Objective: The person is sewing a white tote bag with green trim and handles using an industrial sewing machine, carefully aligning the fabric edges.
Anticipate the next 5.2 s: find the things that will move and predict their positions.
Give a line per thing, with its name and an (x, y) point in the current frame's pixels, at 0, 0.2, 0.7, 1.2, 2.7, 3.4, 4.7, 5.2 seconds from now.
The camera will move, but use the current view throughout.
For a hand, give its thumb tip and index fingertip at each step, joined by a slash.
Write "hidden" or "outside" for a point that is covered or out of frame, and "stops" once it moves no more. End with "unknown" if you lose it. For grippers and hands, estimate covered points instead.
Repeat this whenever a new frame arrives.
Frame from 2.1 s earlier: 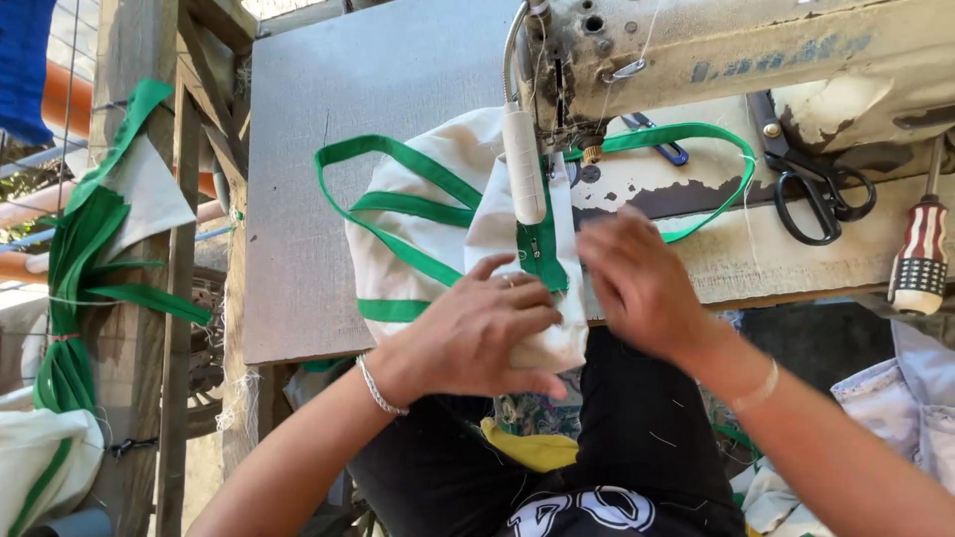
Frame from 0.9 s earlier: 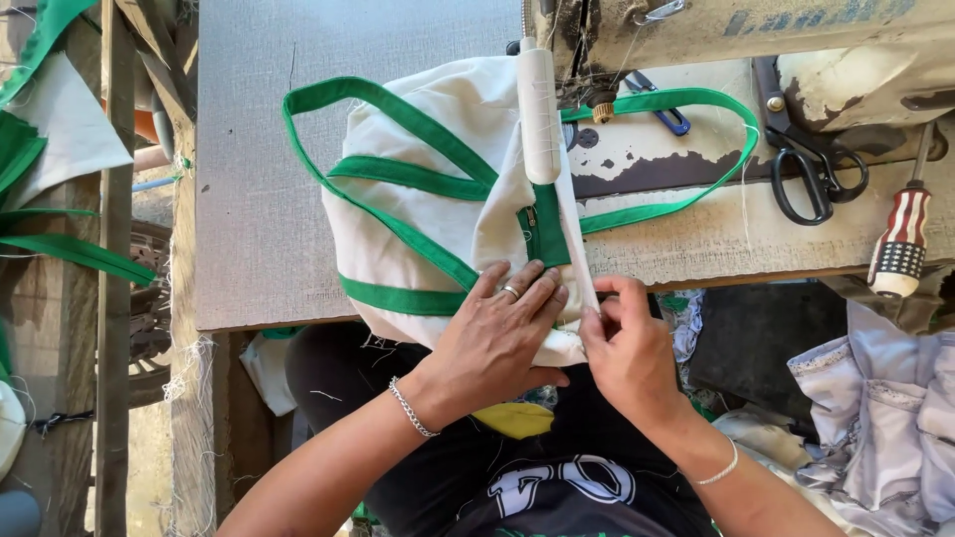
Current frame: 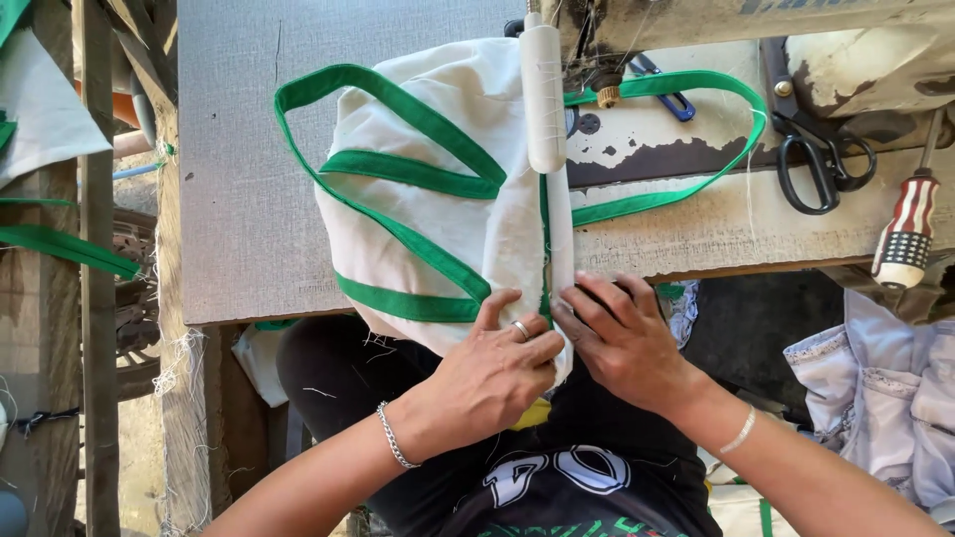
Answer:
white tote bag with green handles: (445, 201) (458, 202) (446, 208) (451, 208) (452, 200) (443, 201) (449, 180) (441, 134)
left hand: (537, 363)/(529, 380) (547, 375)/(539, 375) (538, 351)/(537, 349) (538, 367)/(527, 351) (564, 334)/(570, 267) (554, 335)/(566, 271) (563, 319)/(566, 252) (562, 243)/(566, 187)
right hand: (568, 326)/(554, 306) (581, 335)/(560, 311) (562, 339)/(542, 321) (573, 337)/(556, 319) (578, 330)/(563, 323) (584, 322)/(591, 244) (589, 328)/(564, 309) (574, 266)/(556, 245)

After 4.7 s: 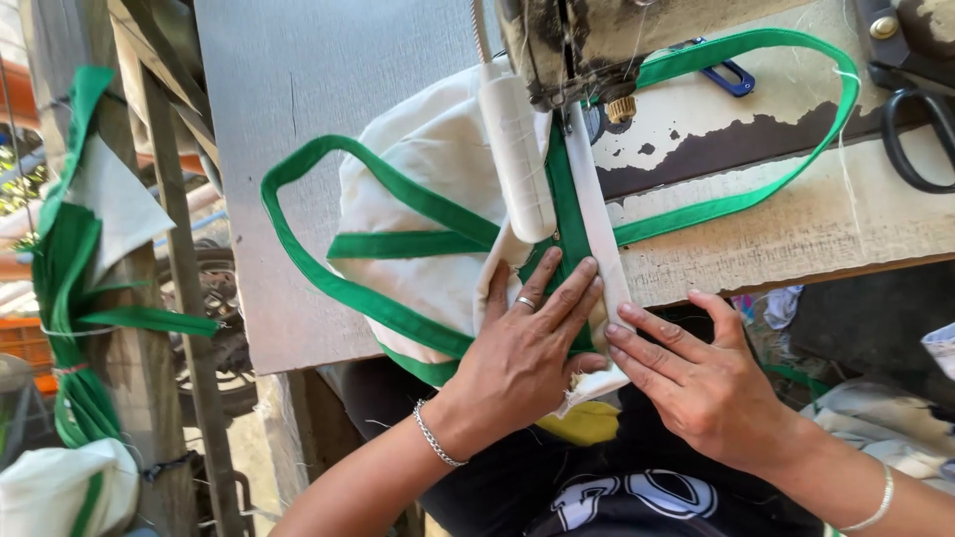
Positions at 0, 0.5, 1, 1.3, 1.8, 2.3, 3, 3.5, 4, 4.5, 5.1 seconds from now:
white tote bag with green handles: (463, 221) (445, 177) (437, 147) (430, 115) (420, 110) (422, 220) (433, 222) (433, 234) (423, 224) stops
left hand: (607, 359)/(603, 282) (595, 275)/(595, 207) (575, 259)/(571, 210) (553, 208)/(566, 177) (502, 284)/(490, 260) (526, 388)/(524, 381) (543, 199)/(561, 198) (560, 255)/(556, 246) (546, 240)/(573, 225) (557, 260)/(562, 228) (567, 264)/(582, 229)
right hand: (639, 368)/(606, 349) (616, 293)/(591, 275) (597, 257)/(581, 250) (586, 223)/(572, 218) (577, 223)/(565, 207) (587, 339)/(564, 330) (607, 346)/(614, 288) (592, 305)/(622, 262) (612, 296)/(606, 252) (569, 290)/(571, 259) (579, 291)/(592, 280)

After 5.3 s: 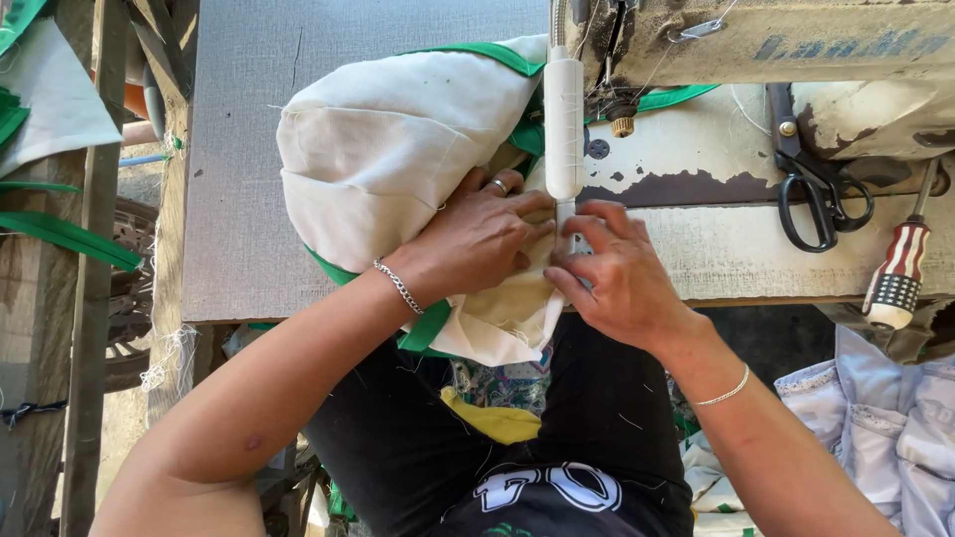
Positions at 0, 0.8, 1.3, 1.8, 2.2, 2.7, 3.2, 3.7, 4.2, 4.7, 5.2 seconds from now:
white tote bag with green handles: (415, 186) (415, 139) (419, 123) (425, 141) (437, 235) (400, 202) (405, 275) (399, 280) (391, 239) (387, 211) (397, 210)
left hand: (530, 264)/(556, 230) (526, 230)/(514, 219) (544, 188)/(532, 177) (439, 282)/(408, 195) (497, 447)/(515, 406) (358, 365)/(341, 358) (444, 477)/(431, 466) (460, 479)/(436, 466) (507, 283)/(484, 240) (517, 292)/(494, 282) (485, 308)/(484, 315)
right hand: (550, 272)/(552, 263) (546, 252)/(547, 232) (538, 231)/(543, 204) (540, 245)/(540, 190) (546, 386)/(521, 368) (409, 385)/(422, 327) (532, 395)/(522, 393) (516, 323)/(509, 300) (534, 299)/(528, 303) (526, 290)/(504, 281) (526, 210)/(524, 209)

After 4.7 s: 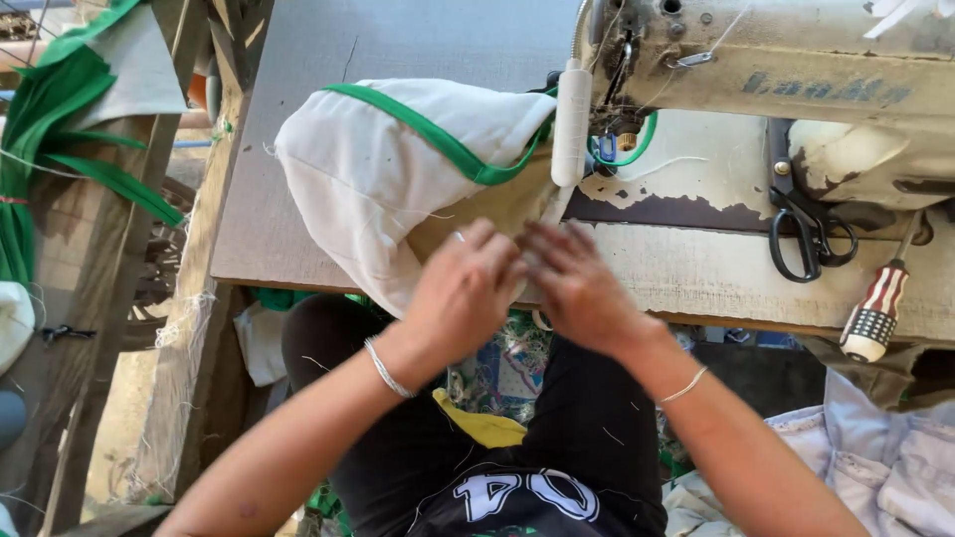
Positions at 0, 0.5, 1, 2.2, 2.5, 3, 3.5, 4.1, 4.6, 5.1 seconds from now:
white tote bag with green handles: (418, 186) (425, 191) (422, 203) (449, 212) (451, 186) (457, 167) (459, 151) (469, 138) (434, 214) (451, 241)
left hand: (524, 273)/(505, 263) (493, 286)/(491, 295) (513, 301)/(514, 288) (552, 263)/(579, 237) (554, 239)/(583, 217) (553, 211)/(583, 195) (557, 183)/(580, 173) (448, 267)/(420, 210) (472, 375)/(463, 378) (530, 391)/(514, 399)
right hand: (532, 274)/(513, 264) (541, 208)/(539, 208) (532, 291)/(513, 276) (562, 306)/(544, 279) (565, 283)/(548, 262) (562, 258)/(544, 236) (570, 237)/(551, 216) (555, 241)/(573, 199) (558, 376)/(548, 367) (692, 276)/(662, 266)

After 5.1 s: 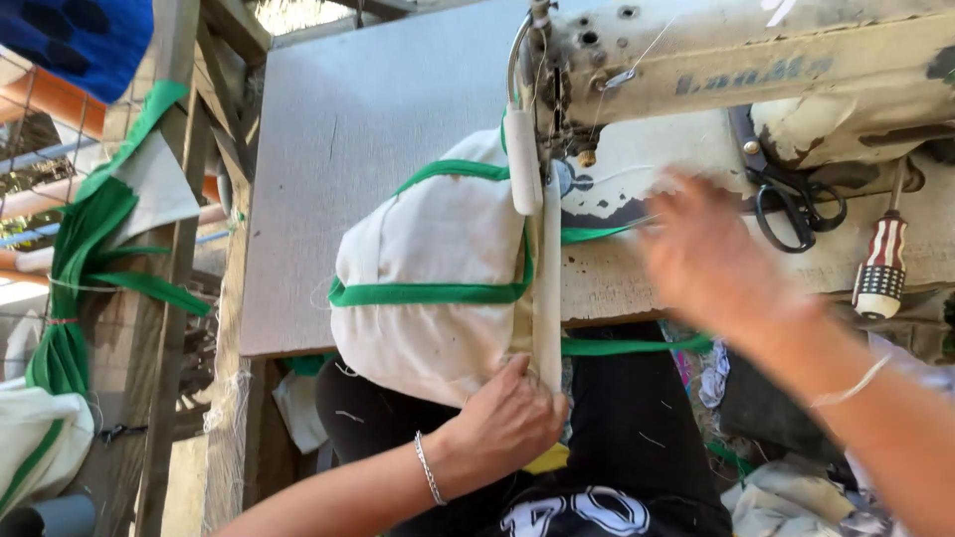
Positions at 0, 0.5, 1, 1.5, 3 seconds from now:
left hand: (546, 403)/(533, 415) (544, 307)/(544, 291) (543, 324)/(566, 299) (537, 322)/(560, 290) (419, 192)/(428, 179)
right hand: (675, 262)/(646, 259) (564, 375)/(547, 363) (554, 379)/(542, 372) (555, 264)/(547, 255) (485, 206)/(474, 196)

